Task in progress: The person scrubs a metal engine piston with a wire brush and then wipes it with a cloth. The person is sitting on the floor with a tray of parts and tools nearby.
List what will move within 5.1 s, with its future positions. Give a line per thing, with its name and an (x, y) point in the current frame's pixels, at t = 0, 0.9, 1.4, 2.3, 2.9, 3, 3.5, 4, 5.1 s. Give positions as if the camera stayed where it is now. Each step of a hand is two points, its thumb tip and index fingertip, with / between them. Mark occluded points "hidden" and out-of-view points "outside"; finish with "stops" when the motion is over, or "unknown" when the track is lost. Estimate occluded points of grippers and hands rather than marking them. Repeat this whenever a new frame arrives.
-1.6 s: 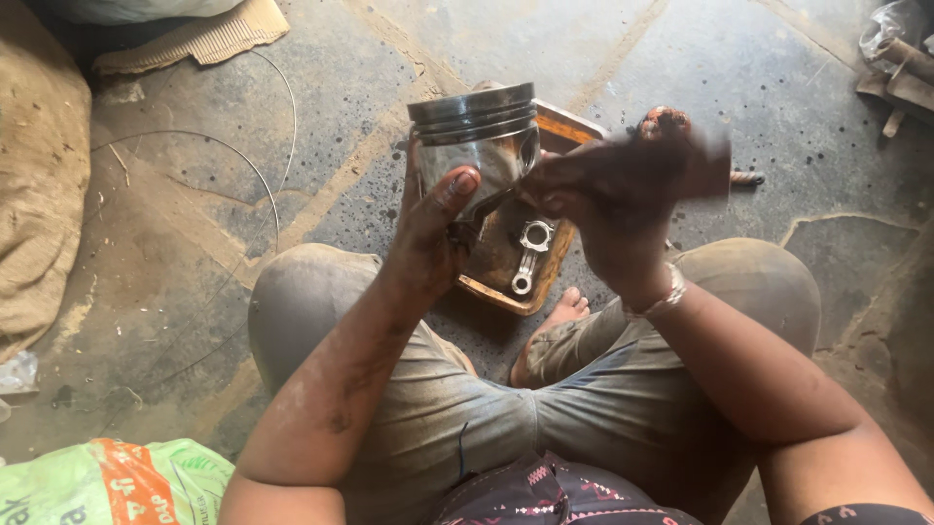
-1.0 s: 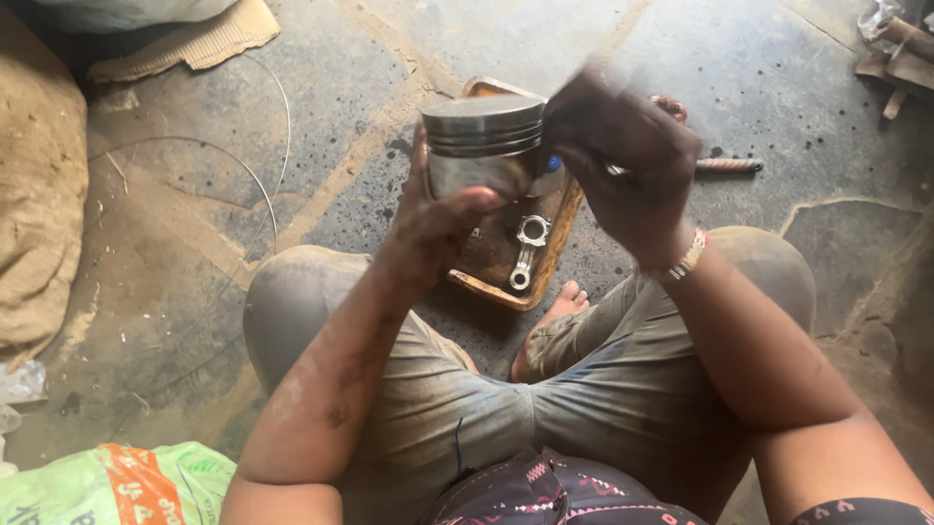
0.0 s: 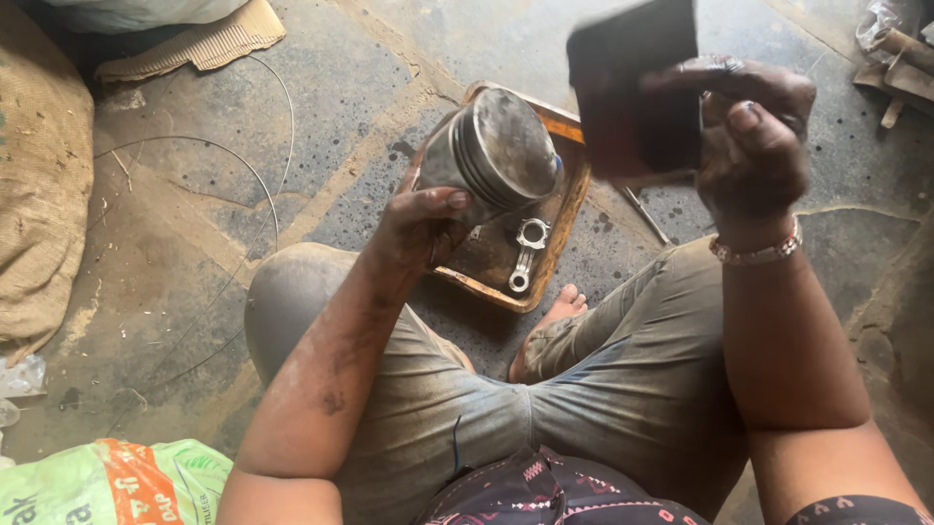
metal engine piston: (489, 153) (431, 157) (457, 172) (430, 157) (431, 162) (431, 163) (431, 164) (428, 164) (440, 164)
oil-stained sandpaper sheet: (636, 90) (465, 145) (487, 148) (466, 161) (464, 181) (474, 181) (460, 196) (465, 175) (477, 159)
left hand: (461, 197)/(477, 117) (442, 174)/(459, 118) (444, 175)/(477, 134) (406, 162)/(451, 108) (404, 161)/(462, 122) (411, 166)/(471, 132) (409, 171)/(464, 112) (402, 179)/(452, 110) (414, 169)/(464, 111)
right hand: (648, 113)/(664, 84) (526, 183)/(487, 161) (545, 168)/(484, 126) (546, 166)/(472, 151) (508, 172)/(473, 172) (514, 173)/(496, 167) (501, 201)/(473, 203) (508, 182)/(483, 191) (518, 172)/(487, 155)

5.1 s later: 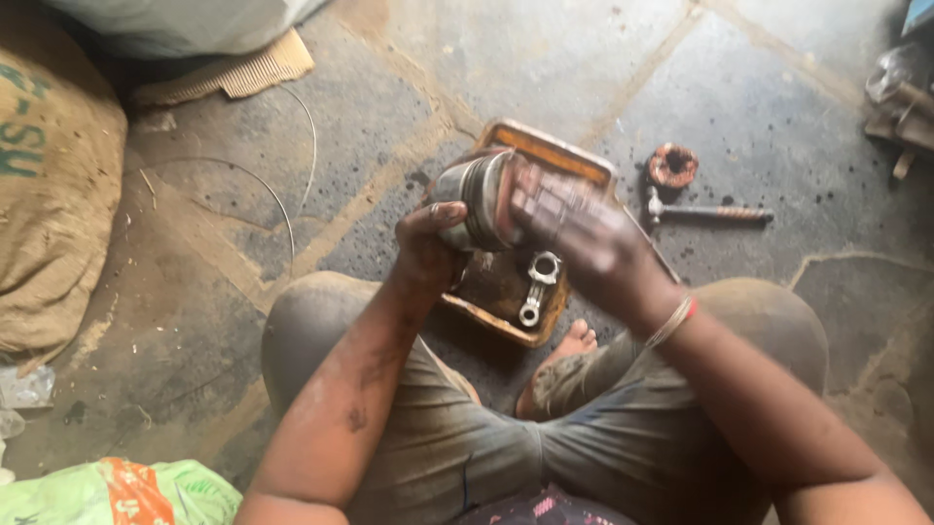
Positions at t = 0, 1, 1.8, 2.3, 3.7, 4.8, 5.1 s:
metal engine piston: (476, 200) (466, 183) (466, 191) (475, 192) (474, 179) (488, 185) (500, 195)
oil-stained sandpaper sheet: (511, 197) (500, 147) (505, 164) (528, 183) (557, 174) (544, 138) (585, 111)
left hand: (451, 205)/(501, 150) (424, 162)/(470, 156) (440, 184)/(468, 172) (467, 201)/(461, 176) (469, 168)/(458, 139) (502, 184)/(478, 160) (496, 185)/(484, 160)
right hand: (549, 211)/(521, 194) (517, 220)/(498, 159) (526, 220)/(505, 178) (514, 252)/(518, 171) (545, 211)/(513, 183) (511, 182)/(501, 166) (609, 161)/(570, 130)

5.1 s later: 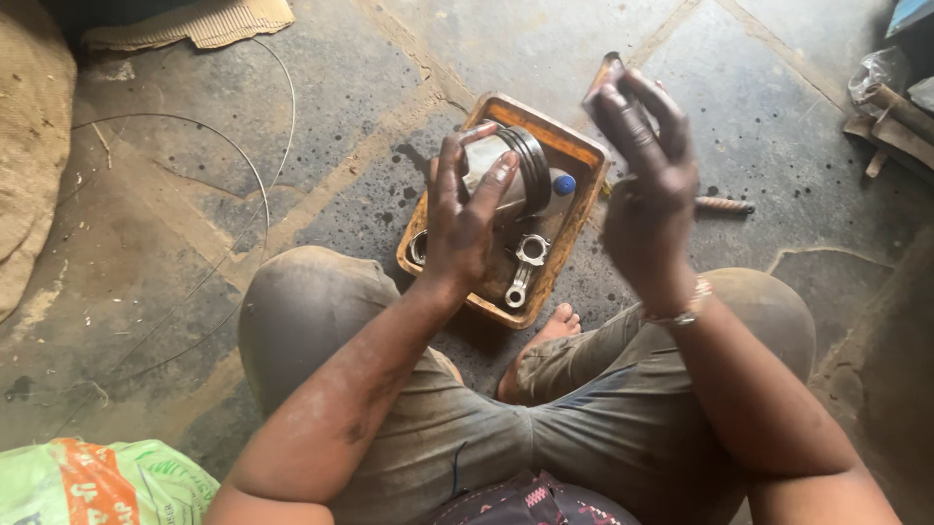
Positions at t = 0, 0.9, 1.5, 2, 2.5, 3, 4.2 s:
metal engine piston: (505, 174) (508, 163) (513, 170) (506, 156) (488, 156) (501, 159) (518, 165)
oil-stained sandpaper sheet: (607, 88) (567, 218) (563, 251) (568, 203) (548, 234) (537, 245) (555, 228)
left hand: (504, 162)/(488, 134) (526, 179)/(497, 131) (534, 183)/(498, 129) (518, 169)/(491, 121) (480, 139)/(467, 112) (503, 179)/(513, 141) (533, 185)/(487, 139)
right hand: (625, 144)/(591, 107) (562, 207)/(569, 167) (556, 207)/(560, 190) (568, 133)/(568, 120) (544, 200)/(548, 182) (550, 197)/(554, 192) (564, 205)/(569, 195)

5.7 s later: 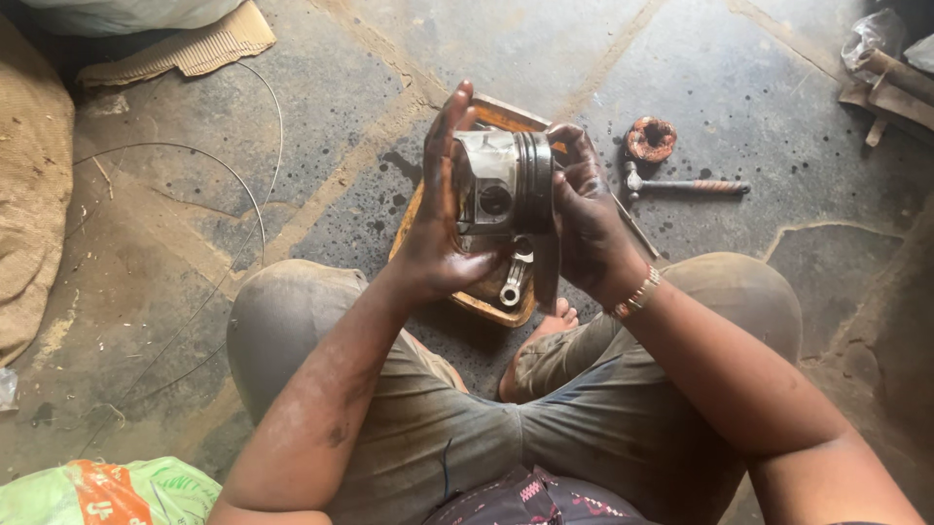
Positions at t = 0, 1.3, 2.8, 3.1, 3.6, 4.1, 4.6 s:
metal engine piston: (504, 182) (460, 163) (469, 189) (477, 190) (482, 196) (482, 218) (461, 181)
oil-stained sandpaper sheet: (549, 241) (552, 204) (552, 180) (536, 184) (555, 189) (564, 171) (554, 161)
left hand: (525, 239)/(443, 100) (486, 197)/(442, 123) (446, 168)/(497, 155) (458, 165)/(507, 156) (459, 174)/(517, 166) (464, 230)/(514, 149) (456, 193)/(470, 115)
right hand: (562, 174)/(552, 126) (529, 209)/(539, 177) (563, 157)/(557, 141) (556, 194)/(528, 159) (548, 177)/(546, 149) (571, 136)/(568, 113) (573, 152)/(577, 98)

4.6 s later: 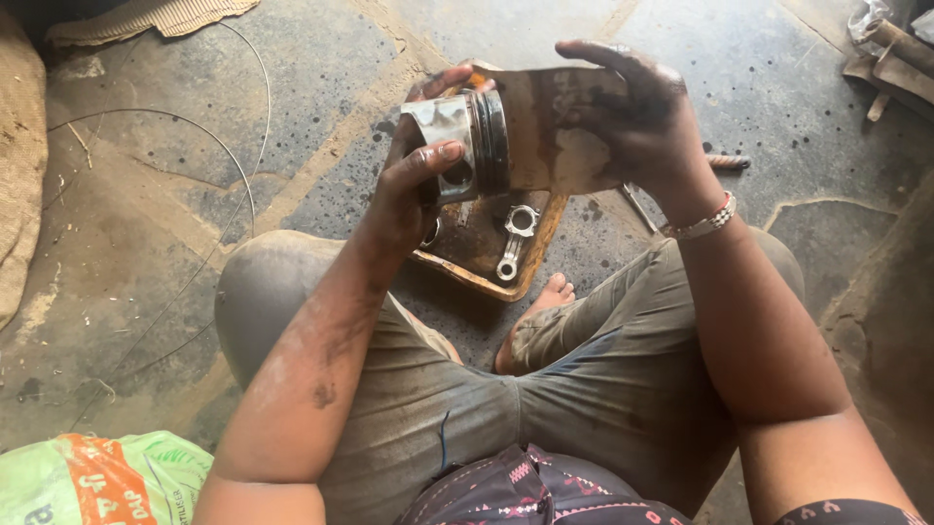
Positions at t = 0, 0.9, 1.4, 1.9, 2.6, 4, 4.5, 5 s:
metal engine piston: (455, 146) (488, 195) (489, 234) stops
oil-stained sandpaper sheet: (552, 128) (554, 107) (537, 137) (523, 145) (593, 139) hidden (544, 142) (544, 142)
small strip of sandpaper: hidden hidden hidden hidden (423, 89) (519, 93) (497, 116) (475, 87)
left hand: (451, 158)/(465, 78) (507, 192)/(469, 148) (508, 76)/(512, 73) (524, 116)/(520, 115) (409, 52)/(414, 47) (517, 105)/(505, 91) unknown
right hand: (571, 118)/(575, 61) (602, 82)/(598, 47) (574, 117)/(569, 114) (519, 129)/(519, 133) (608, 119)/(610, 116) (536, 105)/(534, 75) (530, 97)/(531, 91) (450, 166)/(447, 162)

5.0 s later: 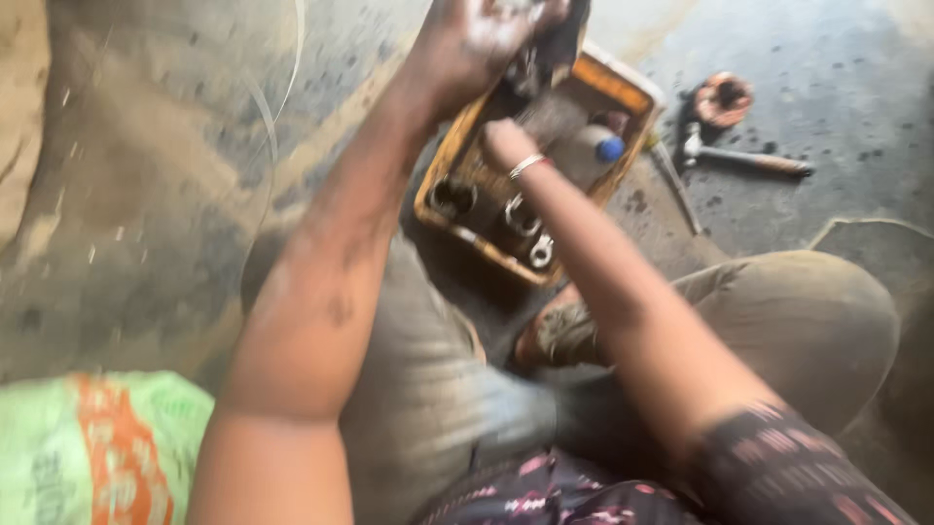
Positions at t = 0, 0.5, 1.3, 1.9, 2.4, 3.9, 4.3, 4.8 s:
small strip of sandpaper: (572, 63) (552, 20) outside (653, 77) (665, 14) (647, 84) (642, 99) (730, 68)
thin dark metal blade: hidden hidden (668, 29) (729, 51) (682, 107) (655, 196) hidden hidden
right hand: (496, 136)/(493, 130) (491, 153)/(487, 133) (674, 92)/(661, 51) (681, 101)/(679, 71) (673, 106)/(650, 101) (643, 116)/(656, 82) (595, 129)/(651, 57) (711, 58)/(725, 57)

